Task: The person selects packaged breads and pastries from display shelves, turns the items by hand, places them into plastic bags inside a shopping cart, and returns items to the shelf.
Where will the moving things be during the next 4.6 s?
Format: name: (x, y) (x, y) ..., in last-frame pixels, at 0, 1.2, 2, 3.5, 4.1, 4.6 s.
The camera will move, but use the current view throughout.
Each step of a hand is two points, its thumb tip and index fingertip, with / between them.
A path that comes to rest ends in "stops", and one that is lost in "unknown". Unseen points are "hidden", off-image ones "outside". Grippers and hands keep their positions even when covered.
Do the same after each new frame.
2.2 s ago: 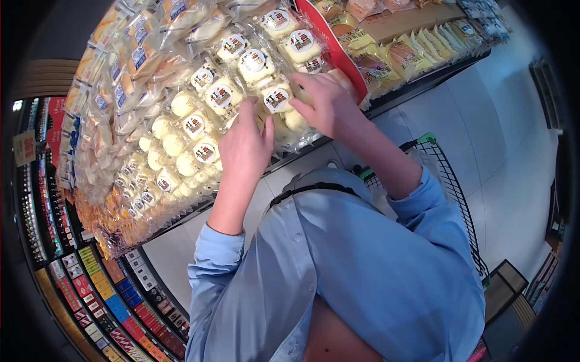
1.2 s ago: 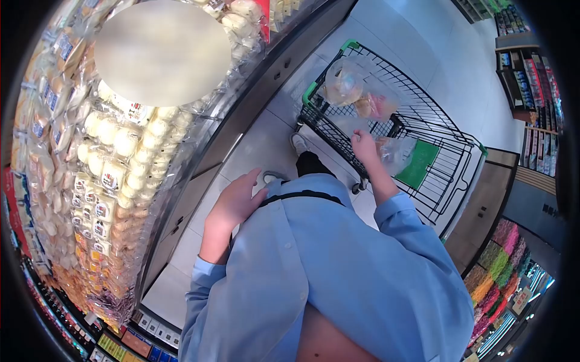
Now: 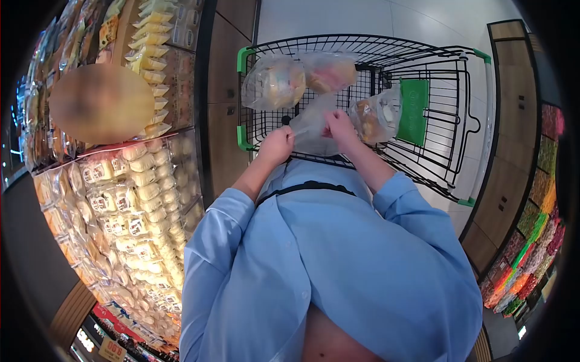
clear plastic bag: (313, 125) (304, 133) (319, 142) hidden hidden hidden
wrapped white red-bean bun: hidden hidden hidden (231, 175) (187, 245) (177, 267)
left hand: (292, 136)/(291, 137) (311, 166)/(297, 169) (320, 171)/(309, 173) (222, 170)/(236, 156) (177, 253)/(184, 240) (174, 279)/(170, 263)
right hand: (322, 115)/(322, 121) (296, 128)/(294, 130) (309, 137)/(313, 128) (243, 184)/(231, 139) (202, 250)/(196, 235) (181, 262)/(185, 261)

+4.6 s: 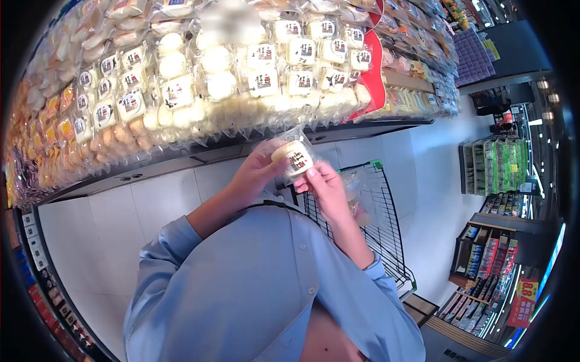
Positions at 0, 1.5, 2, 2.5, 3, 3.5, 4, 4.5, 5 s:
wrapped white red-bean bun: (295, 157) (318, 156) (341, 134) (361, 114) (372, 85) (378, 82) (373, 81) stops
left hand: (284, 156)/(288, 142) (290, 178)/(300, 160) (343, 159)/(336, 121) (360, 124)/(342, 99) (361, 91)/(361, 57) (367, 89)/(377, 69) (367, 94)/(382, 86) (364, 153)/(375, 147) (190, 240)/(184, 235)
right hand: (310, 168)/(304, 169) (365, 147)/(301, 130) (356, 143)/(354, 118) (376, 122)/(373, 124) (384, 91)/(386, 88) (384, 95)/(388, 87) (389, 110)/(391, 103) (376, 153)/(375, 152) (333, 214)/(341, 214)

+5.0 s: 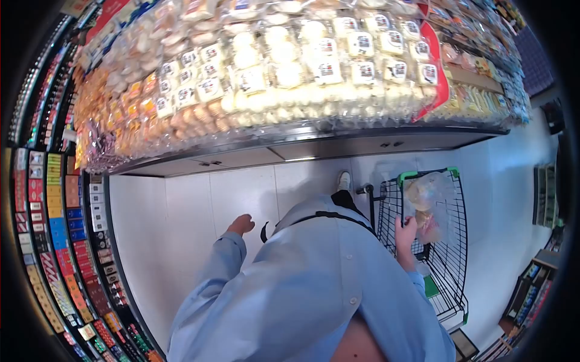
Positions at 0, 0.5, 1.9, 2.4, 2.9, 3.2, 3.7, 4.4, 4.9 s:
black shopping cart with green trim: (428, 235) (426, 233) (446, 261) (444, 265) (444, 265) (447, 262) (452, 266) (442, 272) (444, 273)
plastic bag of brown pastries: hidden hidden (435, 274) (435, 274) (435, 274) (435, 274) (433, 271) (417, 271) (417, 270)
left hand: (254, 223)/(250, 218) (265, 248)/(262, 244) (394, 254)/(404, 237) (404, 262)/(422, 247) (402, 264)/(418, 250) (398, 270)/(417, 253) (400, 276)/(416, 255) (394, 281)/(406, 266) (389, 274)/(401, 258)
right hand: (398, 218)/(406, 219) (397, 234)/(400, 233) (417, 287)/(417, 278) (421, 290)/(420, 281) (418, 292)/(417, 284) (414, 292)/(415, 285) (432, 286)/(442, 281) (416, 289)/(414, 287) (417, 293)/(416, 293)

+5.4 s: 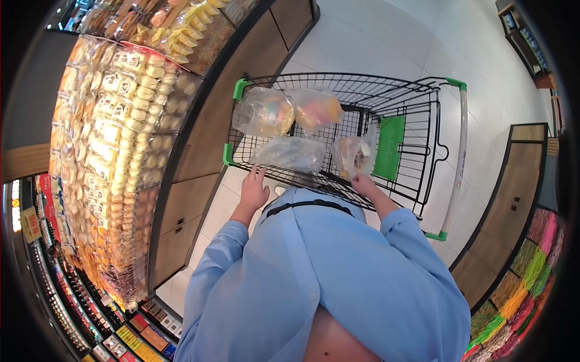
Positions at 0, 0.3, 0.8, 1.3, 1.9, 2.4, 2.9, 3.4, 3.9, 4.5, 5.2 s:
black shopping cart with green trim: (343, 140) (340, 137) (343, 126) (346, 114) (350, 94) (353, 81) (361, 59) (362, 45) (362, 42) (354, 39) (363, 36)
plastic bag of brown pastries: (355, 155) (358, 143) stops
plastic bag of assorted yellow pastries: (266, 113) (266, 113) (266, 113) (266, 113) (266, 113) (266, 113) (292, 19) (303, 23) (309, 20) (310, 33) (317, 33)
white and blue pastry packet: hidden hidden hidden hidden hidden hidden hidden hidden hidden (310, 24) (288, 10)
left hand: (266, 189)/(264, 168) (255, 192)/(249, 167) (260, 181)/(254, 156) (258, 156)/(261, 133) (243, 112)/(254, 95) (251, 89)/(264, 75) (270, 67)/(277, 62) (280, 54)/(284, 52) (282, 49)/(286, 49) (281, 47)/(287, 44) (269, 22)/(273, 24)
right hand: (352, 182)/(354, 182) (314, 190)/(316, 182) (319, 183)/(318, 177) (319, 166)/(322, 160) (310, 130)/(314, 127) (318, 111)/(321, 109) (303, 40)/(308, 39) (319, 28)/(319, 28) (300, 23)/(300, 25) (309, 28)/(312, 31) (299, 11)/(303, 11)

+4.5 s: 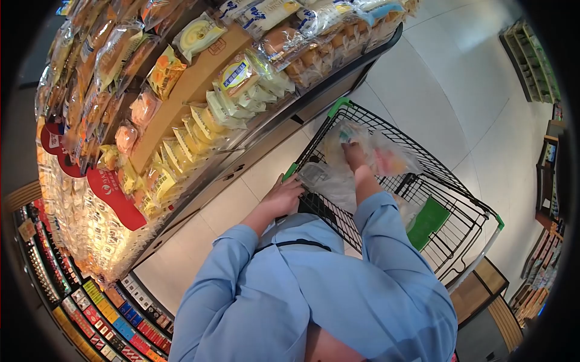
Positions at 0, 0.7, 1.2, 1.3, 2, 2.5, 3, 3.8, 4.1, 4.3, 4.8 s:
plastic bag of assorted yellow pastries: (343, 145) (354, 137) stops
white and blue pastry packet: (347, 135) (315, 178) (195, 196) (184, 205) (193, 232) (205, 212) (276, 117) (273, 13) (275, 9) (281, 5) (269, 13)
left hand: (294, 197)/(303, 191) (277, 198)/(286, 184) (188, 211)/(195, 196) (180, 223)/(171, 201) (179, 249)/(185, 236) (188, 224)/(190, 225) (246, 138)/(246, 135) (298, 45)/(282, 11) (297, 38)/(282, 9) (308, 20)/outside (323, 26)/outside
right hand: (344, 145)/(346, 147) (330, 191)/(335, 196) (222, 217)/(222, 209) (202, 227)/(202, 214) (191, 235)/(188, 224) (200, 218)/(198, 210) (292, 116)/(283, 113) (346, 84)/(338, 81) (370, 142)/(364, 141) (358, 152)/(354, 151) (359, 163)/(354, 163)

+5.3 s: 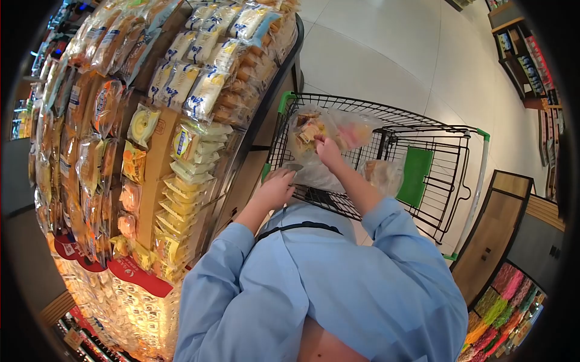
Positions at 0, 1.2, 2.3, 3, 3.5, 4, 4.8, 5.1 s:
plastic bag of assorted yellow pastries: (309, 133) (306, 132) (199, 239) hidden hidden hidden hidden hidden
wrapped round pink swirl cake: (312, 132) (308, 134) (179, 263) (177, 261) (172, 250) (139, 242) stops
left hand: (293, 189)/(294, 173) (280, 196)/(281, 177) (161, 263)/(171, 252) (168, 272)/(167, 256) (171, 269)/(160, 248) (141, 255)/(131, 253) (145, 250)/(130, 245) (153, 243)/(134, 235)
right hand: (317, 141)/(314, 138) (313, 137)/(315, 136) (189, 249)/(185, 243) (179, 261)/(179, 253) (175, 244)/(177, 241) (145, 237)/(147, 234) (147, 237)/(147, 225) (168, 232)/(167, 227)

